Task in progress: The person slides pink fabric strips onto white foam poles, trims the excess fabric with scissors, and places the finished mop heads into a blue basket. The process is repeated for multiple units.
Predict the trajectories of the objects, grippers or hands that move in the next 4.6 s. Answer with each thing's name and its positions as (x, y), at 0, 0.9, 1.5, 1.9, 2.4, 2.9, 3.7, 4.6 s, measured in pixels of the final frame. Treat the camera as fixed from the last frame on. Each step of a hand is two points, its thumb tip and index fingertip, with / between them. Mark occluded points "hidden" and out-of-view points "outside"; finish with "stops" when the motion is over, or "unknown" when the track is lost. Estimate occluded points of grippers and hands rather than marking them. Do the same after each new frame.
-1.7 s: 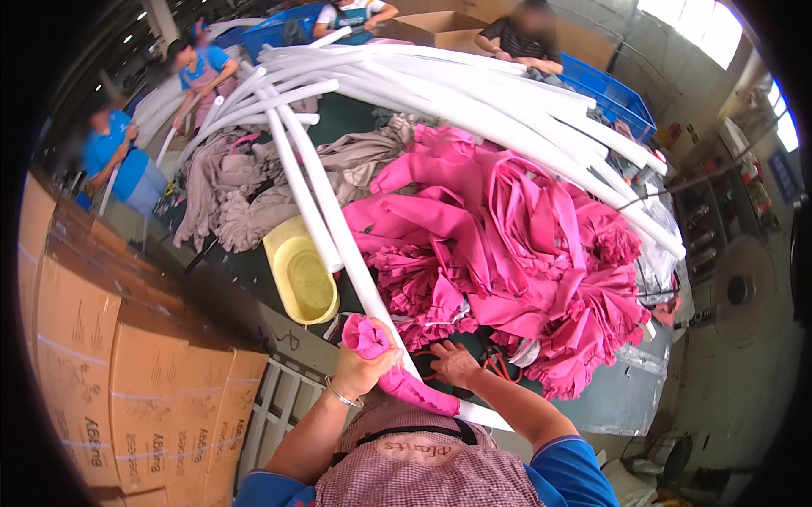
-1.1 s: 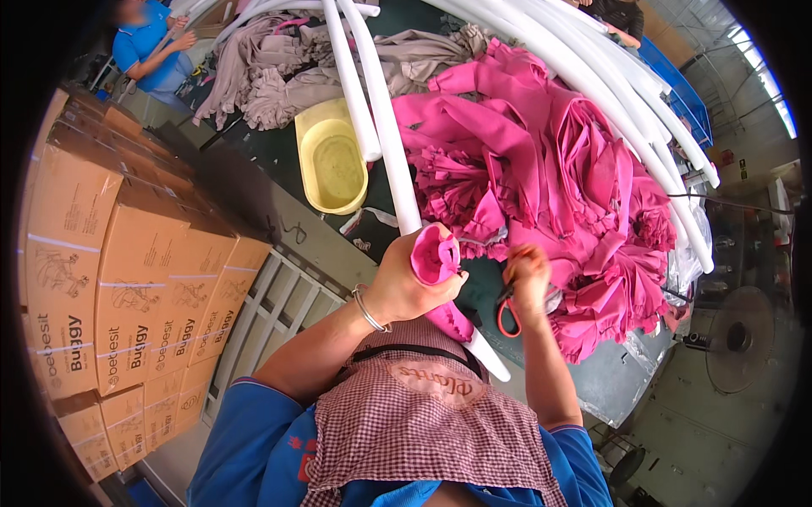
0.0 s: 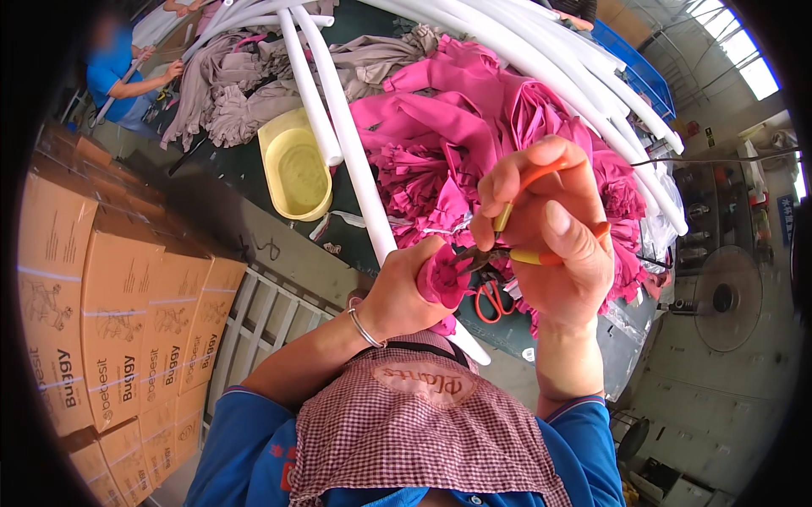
pink fabric sleeve: (441, 281) (488, 260) (362, 237) (375, 198) (416, 211) (397, 158) (383, 94) (363, 94)
white foam pole: (467, 345) (505, 384) (465, 355) (455, 337) (487, 357) (479, 316) (535, 315) (486, 305)
orange and yellow pliers: (518, 243) (546, 115) hidden hidden hidden hidden hidden hidden
left hand: (461, 287)/(445, 265) (513, 311)/(512, 297) (367, 228)/(380, 229) (358, 174)/(380, 164) (408, 107)/(392, 116) (390, 73)/(384, 66) outside (332, 7)/(326, 11)
right hand: (572, 218)/(538, 151) (609, 10)/(588, 23) (431, 278)/(439, 254) (401, 290)/(412, 238) (406, 232)/(409, 228) (412, 247)/(412, 229) (463, 247)/(462, 234) (417, 230)/(408, 226)

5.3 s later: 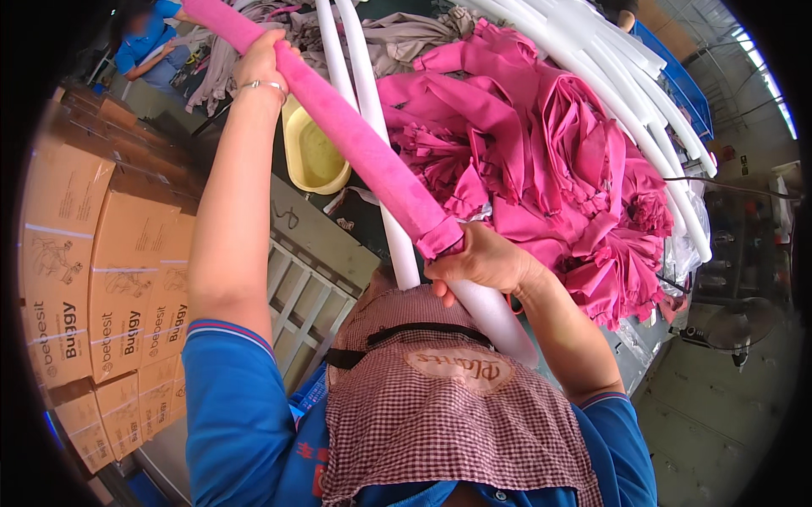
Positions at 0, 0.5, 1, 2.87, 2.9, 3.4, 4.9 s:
pink fabric sleeve: (336, 120) (344, 134) (396, 290) (349, 316) (359, 310) (340, 327) (310, 331)
white foam pole: (492, 317) (542, 299) (474, 282) (439, 203) (442, 197) (365, 250) hidden
red-handled scissors: (507, 296) (507, 296) (494, 302) (490, 286) (484, 287) hidden (501, 305)
left hand: (285, 29)/(284, 37) (324, 101)/(282, 62) (410, 321)/(415, 280) (423, 252)/(424, 237) (427, 252)/(427, 234) (206, 307)/(220, 304) (380, 279)/(363, 254)
right hand: (424, 275)/(428, 277) (478, 265)/(480, 243) (503, 301)/(511, 291) (482, 302)/(497, 274) (466, 303)/(480, 268) (352, 298)/(335, 269) (401, 223)/(397, 219)

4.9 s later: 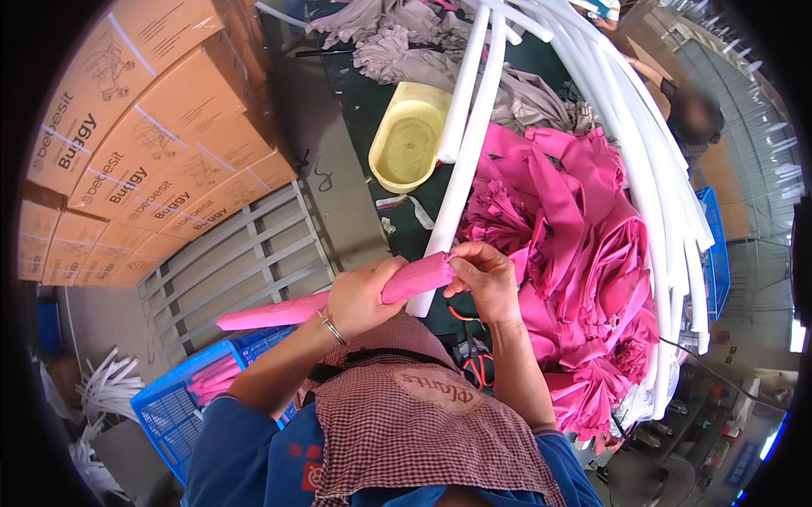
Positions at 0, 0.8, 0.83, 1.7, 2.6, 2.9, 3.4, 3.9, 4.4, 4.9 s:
pink fabric sleeve: (317, 305) (211, 408) (207, 412) hidden hidden hidden hidden hidden hidden hidden
white foam pole: (469, 152) (469, 152) (476, 137) (562, 214) (647, 341) (672, 355) (630, 312) (629, 366) (607, 350) (610, 357)
pink fabric sleeve: hidden hidden hidden hidden (527, 170) (527, 170) (527, 170) (533, 182) (525, 219) (493, 218)
left hand: (404, 297)/(404, 268) (248, 386)/(240, 371) (242, 394)/(234, 378) (521, 228)/(524, 247) (468, 481)/(479, 481) (540, 306)/(535, 301) (633, 318)/(636, 309) (538, 238)/(538, 239) (513, 243)/(532, 252) (492, 245)/(488, 214)
right hand: (453, 263)/(452, 257) (437, 247)/(445, 232) (449, 243)/(459, 228) (517, 444)/(548, 428) (619, 408)/(606, 357) (632, 412)/(637, 357) (597, 404)/(558, 361) (569, 325)/(556, 321) (499, 280)/(503, 281) (476, 286)/(477, 275)

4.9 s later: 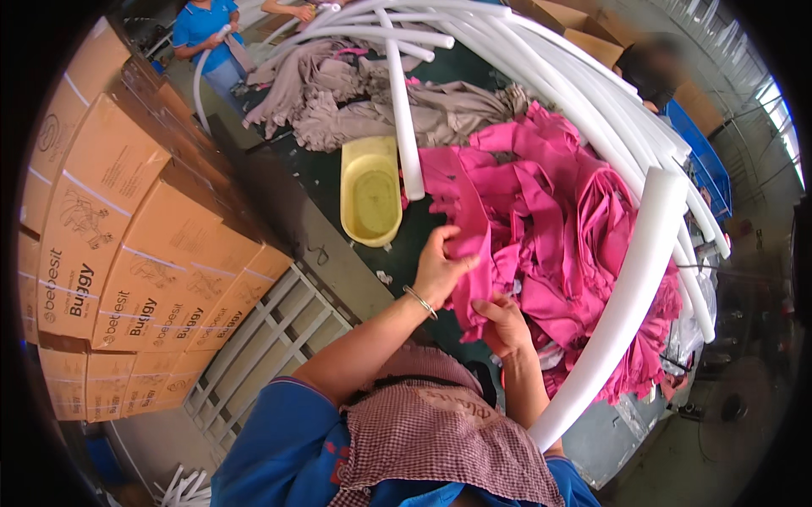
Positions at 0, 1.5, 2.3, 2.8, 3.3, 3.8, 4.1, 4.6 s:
white foam pole: (624, 311) (616, 266) (620, 265) (616, 261) (613, 275) (605, 269) stops
pink fabric sleeve: (467, 234) (435, 232) (427, 234) (436, 236) (436, 233) (426, 227) (425, 231) (428, 236)
left hand: (476, 258)/(462, 232) (437, 282)/(442, 276) (441, 287)/(436, 273) (437, 286)/(432, 273) (445, 286)/(449, 270) (451, 283)/(448, 273) (446, 272)/(442, 263) (460, 285)/(458, 279)
right hand: (474, 301)/(472, 290) (452, 291)/(453, 283) (452, 287)/(458, 287) (448, 293)/(455, 296) (461, 290)/(465, 276) (465, 280)/(463, 271) (458, 286)/(454, 281) (469, 281)/(472, 275)

